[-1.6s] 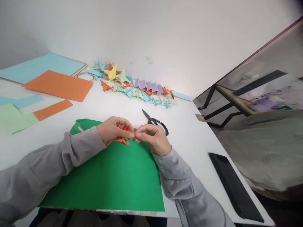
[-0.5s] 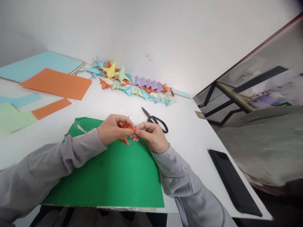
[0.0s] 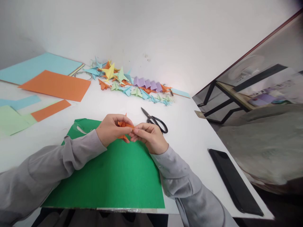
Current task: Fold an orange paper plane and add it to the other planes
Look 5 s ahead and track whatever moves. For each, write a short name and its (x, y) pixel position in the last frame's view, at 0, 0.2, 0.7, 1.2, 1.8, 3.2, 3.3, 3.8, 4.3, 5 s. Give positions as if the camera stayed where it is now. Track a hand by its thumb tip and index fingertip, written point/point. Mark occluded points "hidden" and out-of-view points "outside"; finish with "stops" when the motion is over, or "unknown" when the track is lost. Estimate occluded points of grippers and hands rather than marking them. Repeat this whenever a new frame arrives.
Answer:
left hand: (135, 130)/(133, 127) (135, 131)/(134, 127) (136, 130)/(135, 127) (134, 127)/(136, 127) (134, 131)/(141, 131) (136, 126)/(134, 120) (136, 125)/(133, 120) (135, 128)/(135, 121) (136, 131)/(136, 123) (140, 133)/(138, 124)
right hand: (133, 130)/(133, 132) (133, 130)/(133, 131) (135, 128)/(136, 130) (135, 126)/(134, 128) (139, 129)/(136, 131) (140, 127)/(137, 120) (139, 127)/(135, 124) (135, 127)/(134, 131) (135, 127)/(134, 133) (138, 124)/(137, 130)

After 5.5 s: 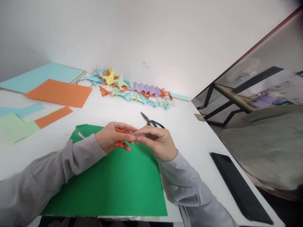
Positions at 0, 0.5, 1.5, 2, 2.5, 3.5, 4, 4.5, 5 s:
orange paper plane: (123, 136) (122, 138) (122, 135) (124, 130) (126, 131) (126, 122) (129, 129) (125, 128) (127, 132)
left hand: (138, 139)/(137, 132) (136, 149)/(136, 141) (133, 145)/(136, 137) (135, 140)/(137, 131) (132, 139)/(137, 132) (135, 140)/(131, 112) (138, 143)/(136, 120) (132, 131)/(134, 125) (130, 135)/(137, 128)
right hand: (137, 138)/(134, 135) (133, 145)/(133, 146) (132, 142)/(135, 141) (135, 135)/(134, 139) (131, 133)/(133, 141) (133, 131)/(134, 133) (140, 123)/(138, 126) (137, 127)/(137, 134) (133, 131)/(134, 134)

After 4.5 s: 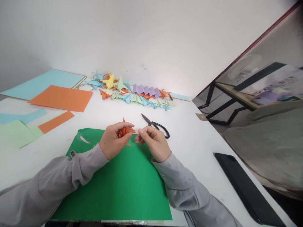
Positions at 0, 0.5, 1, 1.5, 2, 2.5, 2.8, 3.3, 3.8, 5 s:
orange paper plane: (126, 131) (128, 134) (129, 139) (129, 140) (129, 145) (129, 147) (128, 145) (127, 140) (125, 140) (128, 143)
left hand: (133, 133)/(134, 127) (132, 137)/(138, 131) (135, 141)/(139, 137) (136, 143)/(139, 136) (135, 149)/(140, 141) (134, 152)/(139, 145) (134, 150)/(139, 140) (136, 145)/(138, 133) (137, 145)/(139, 134) (136, 150)/(140, 139)
right hand: (138, 129)/(139, 137) (134, 133)/(135, 137) (136, 139)/(137, 141) (138, 137)/(139, 139) (137, 150)/(138, 151) (138, 152)/(139, 154) (140, 143)/(142, 145) (139, 142)/(136, 138) (138, 145)/(136, 139) (136, 150)/(138, 148)

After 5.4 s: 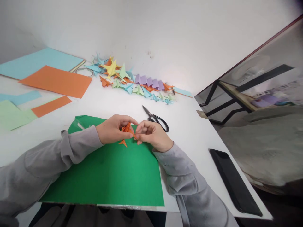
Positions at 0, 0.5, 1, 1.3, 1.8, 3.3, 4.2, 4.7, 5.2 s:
orange paper plane: (127, 132) (127, 130) (126, 127) (124, 125) (127, 116) (132, 124) stops
left hand: (134, 137)/(139, 127) (134, 136)/(138, 124) (136, 131)/(136, 121) (136, 128)/(134, 118) (137, 129)/(132, 106) (136, 126)/(138, 122) (135, 128)/(138, 122) (134, 127)/(137, 123) (136, 128)/(136, 124)
right hand: (135, 139)/(137, 133) (134, 136)/(136, 127) (138, 128)/(136, 125) (135, 129)/(135, 131) (139, 121)/(140, 129) (141, 124)/(135, 124) (140, 125)/(136, 125) stops

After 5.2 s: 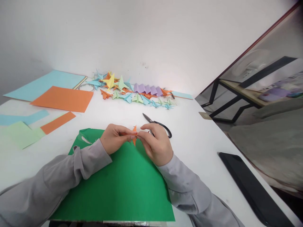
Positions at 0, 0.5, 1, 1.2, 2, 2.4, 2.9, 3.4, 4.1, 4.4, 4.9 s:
orange paper plane: (134, 134) (134, 135) (136, 133) (136, 133) (137, 128) (136, 130) (136, 131) (136, 130) (134, 127) (134, 127) (135, 134)
left hand: (138, 137)/(138, 133) (138, 139)/(139, 133) (138, 134)/(137, 130) (136, 134)/(137, 129) (131, 130)/(134, 126) (132, 131)/(134, 127) (133, 133)/(135, 129) (133, 132)/(135, 128) (131, 129)/(132, 125) (131, 129)/(132, 125) (133, 137)/(136, 133)
right hand: (141, 135)/(137, 135) (140, 134)/(137, 134) (143, 132)/(139, 132) (144, 131)/(140, 131) (143, 129)/(145, 125) (147, 131)/(146, 125) (146, 125)/(145, 125) (146, 125)/(144, 125) (146, 124)/(144, 131) (152, 121)/(151, 132) (139, 133)/(136, 134)

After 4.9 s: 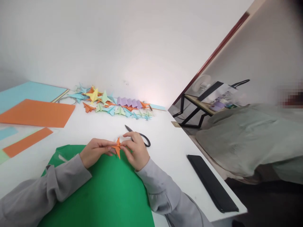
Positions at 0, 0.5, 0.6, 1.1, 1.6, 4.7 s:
orange paper plane: (118, 147) (121, 141) (124, 137) (156, 120) stops
large orange paper sheet: (37, 113) (37, 113) (37, 113) (37, 113) (37, 113) (56, 107)
left hand: (115, 149)/(119, 145) (107, 135)/(108, 133) (107, 135)/(108, 133) (108, 136)/(111, 136) (108, 136)/(111, 137) (47, 108)/(54, 109)
right hand: (122, 146)/(119, 146) (128, 141)/(125, 142) (131, 137)/(130, 138) (160, 120)/(162, 120) (163, 118)/(165, 118) (121, 145)/(116, 147)

